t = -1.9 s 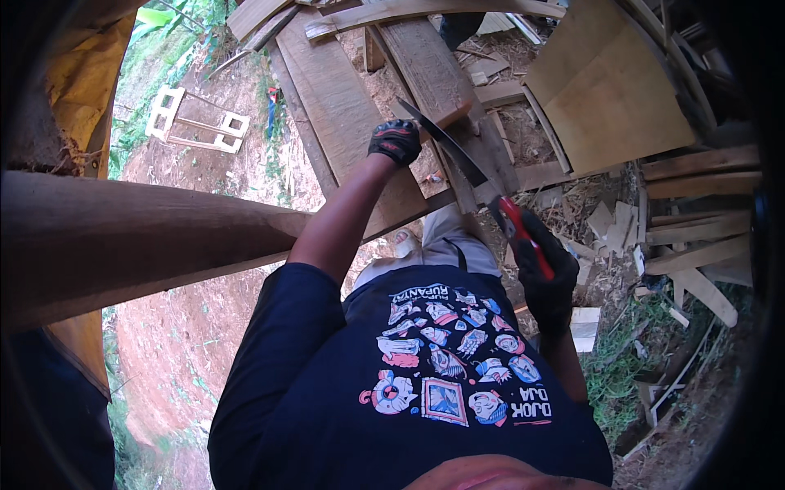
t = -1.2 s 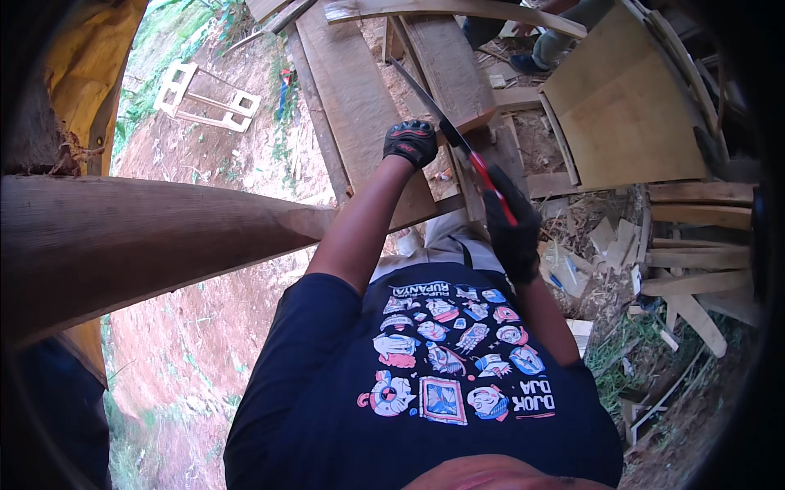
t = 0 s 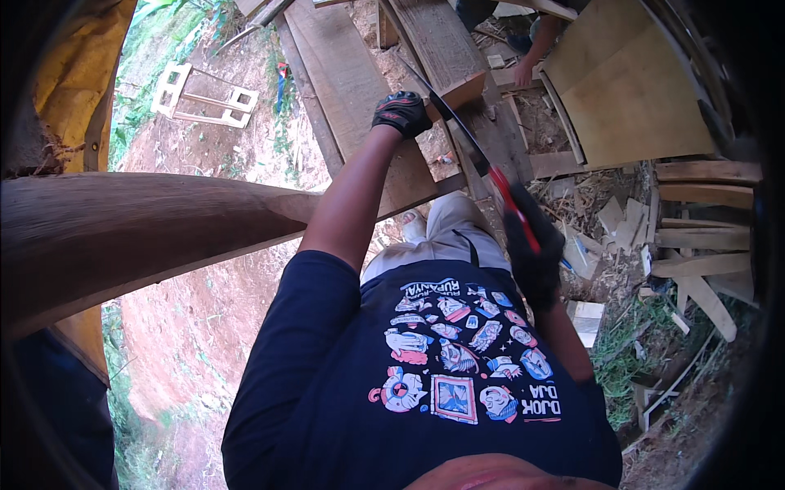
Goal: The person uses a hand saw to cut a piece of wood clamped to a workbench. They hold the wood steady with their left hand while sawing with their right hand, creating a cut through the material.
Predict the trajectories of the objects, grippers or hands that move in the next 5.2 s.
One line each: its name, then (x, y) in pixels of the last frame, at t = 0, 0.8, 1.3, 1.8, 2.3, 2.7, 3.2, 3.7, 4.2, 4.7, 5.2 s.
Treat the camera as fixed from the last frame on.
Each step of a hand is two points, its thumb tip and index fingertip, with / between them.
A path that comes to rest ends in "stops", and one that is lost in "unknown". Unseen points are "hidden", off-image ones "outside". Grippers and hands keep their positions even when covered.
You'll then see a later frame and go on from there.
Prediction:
red-handled hand saw: (477, 156) (509, 186) (512, 163) (475, 142) (477, 153) (470, 147) (467, 139) (460, 136) (461, 140) (456, 128) (463, 137)
left hand: (429, 124)/(415, 113) (431, 127)/(407, 102) (425, 139)/(397, 93) (431, 139)/(408, 98) stops
right hand: (506, 219)/(514, 189) (542, 278)/(558, 247) (536, 221)/(546, 189) (495, 191)/(500, 160) (495, 201)/(499, 167) (491, 198)/(491, 162) (491, 184)/(490, 153) (480, 184)/(479, 149) (481, 185)/(483, 153) (476, 169)/(480, 141) (484, 182)/(487, 152)

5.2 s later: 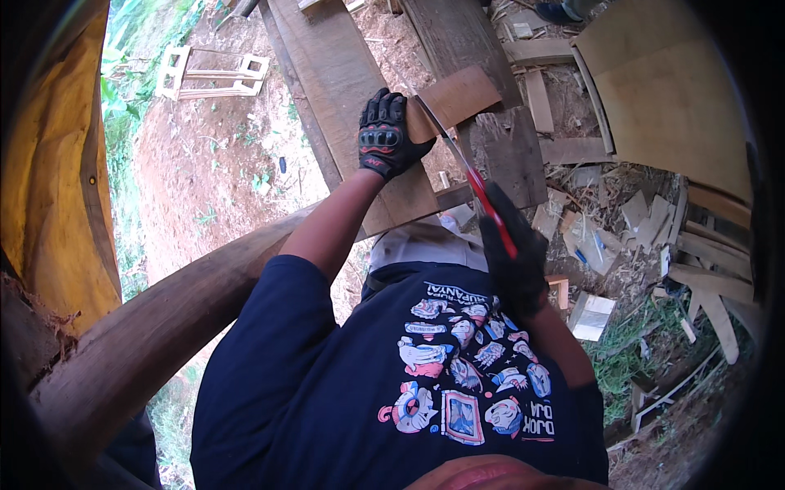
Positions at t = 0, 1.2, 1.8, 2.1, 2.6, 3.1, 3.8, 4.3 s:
red-handled hand saw: (464, 164) (463, 168) (427, 110) (461, 165) (444, 143) (445, 137) (459, 159) (470, 174)
right hand: (482, 220)/(489, 185) (483, 221)/(487, 186) (443, 149)/(444, 120) (485, 224)/(488, 189) (459, 190)/(462, 155) (464, 186)/(465, 149) (476, 208)/(479, 172) (498, 240)/(501, 204)

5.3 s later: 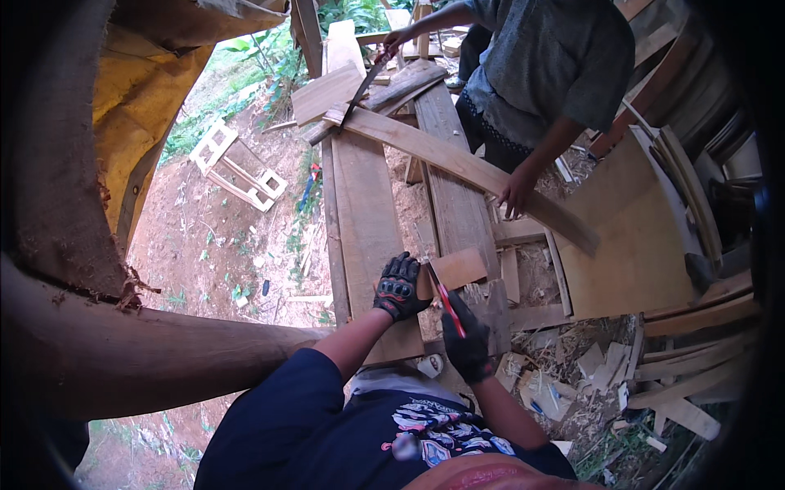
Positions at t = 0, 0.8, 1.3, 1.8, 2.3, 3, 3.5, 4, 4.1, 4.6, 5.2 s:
red-handled hand saw: (440, 289) (462, 325) (446, 293) (439, 264) (437, 264) (437, 261) (436, 261) (453, 303) (439, 266) (458, 311) (462, 310)
right hand: (447, 317)/(452, 292) (471, 370)/(479, 341) (452, 335)/(461, 307) (450, 302)/(457, 278) (440, 296)/(446, 273) (444, 293)/(451, 268) (442, 288)/(444, 265) (465, 341)/(473, 314) (448, 301)/(456, 276) (470, 351)/(475, 323) (474, 355)/(479, 326)

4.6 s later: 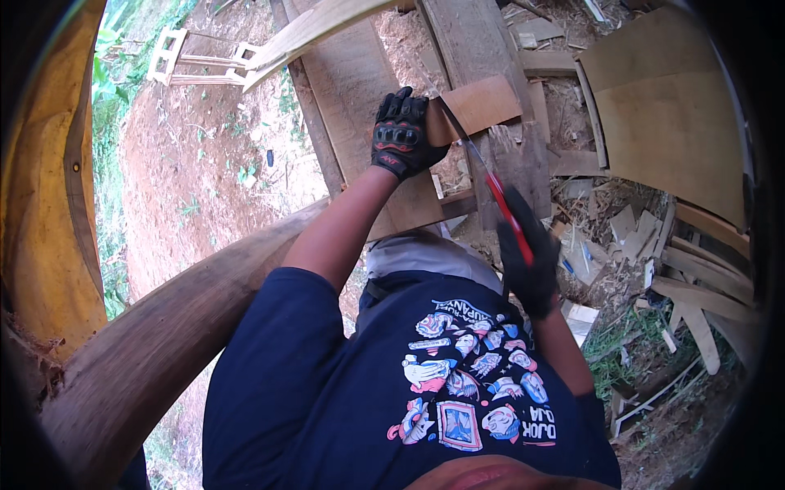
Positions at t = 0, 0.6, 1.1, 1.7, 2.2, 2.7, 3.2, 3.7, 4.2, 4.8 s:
red-handled hand saw: (483, 168) (489, 167) (479, 152) (447, 98) (460, 122) (483, 179) (491, 195) (483, 174) (456, 118) (454, 112)
left hand: (446, 139)/(428, 100) (449, 138)/(429, 97) (448, 143)/(424, 96) (439, 140)/(428, 101) (437, 140)/(428, 102) (432, 139)/(425, 101) (429, 142)/(423, 102) (433, 141)/(423, 100) (438, 139)/(430, 98) (439, 136)/(430, 101)
right hand: (501, 225)/(507, 186) (507, 231)/(514, 192) (503, 217)/(510, 179) (465, 142)/(468, 109) (483, 174)/(488, 139) (500, 243)/(510, 208) (503, 254)/(512, 220) (498, 234)/(507, 200) (473, 157)/(474, 129) (481, 158)/(480, 129)

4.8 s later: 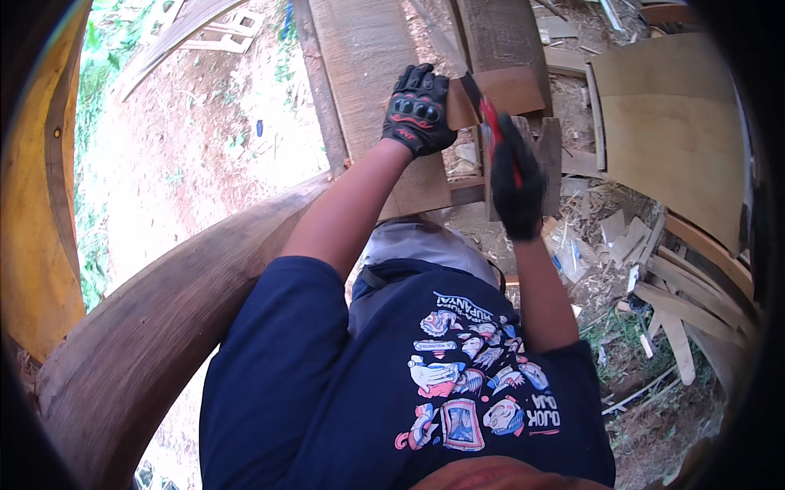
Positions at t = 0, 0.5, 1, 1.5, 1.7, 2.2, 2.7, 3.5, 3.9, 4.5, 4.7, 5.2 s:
red-handled hand saw: (477, 97) (471, 69) (477, 82) (472, 84) (512, 147) (465, 66) (507, 141) (463, 60) (512, 174) (504, 134) (508, 150) (509, 137)
right hand: (500, 148)/(502, 118) (491, 78)/(488, 65) (516, 96)/(519, 94) (495, 118)/(495, 93) (548, 211)/(549, 175) (480, 71)/(480, 62) (537, 202)/(542, 168) (481, 71)/(476, 52) (529, 240)/(538, 206) (514, 186)/(522, 154) (510, 202)/(523, 168) (516, 181)/(523, 146)

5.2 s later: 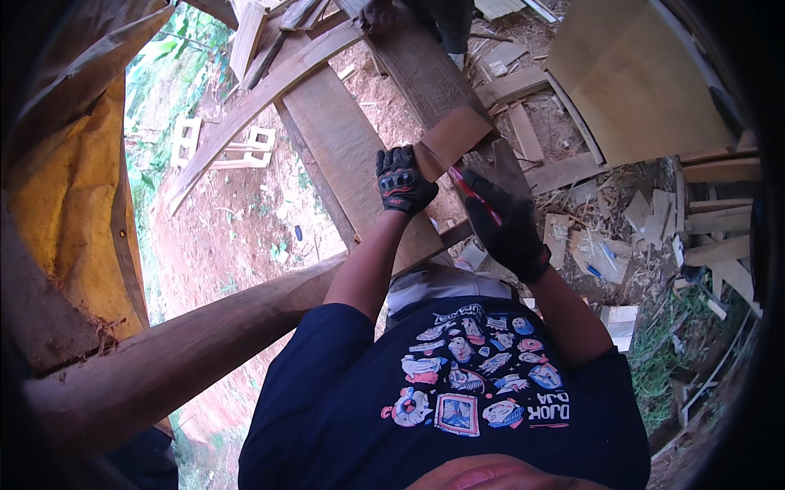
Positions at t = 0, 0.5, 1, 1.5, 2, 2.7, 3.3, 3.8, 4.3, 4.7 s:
red-handled hand saw: (450, 173) (457, 187) (489, 209) (486, 204) (484, 202) (485, 198) (458, 177) (430, 151) (478, 196) (428, 139)
right hand: (470, 203)/(464, 175) (481, 228)/(478, 198) (519, 255)/(513, 224) (516, 251)/(512, 219) (520, 246)/(515, 216) (519, 242)/(514, 214) (492, 213)/(483, 182) (449, 175)/(443, 149) (505, 237)/(500, 203) (436, 158)/(431, 136)

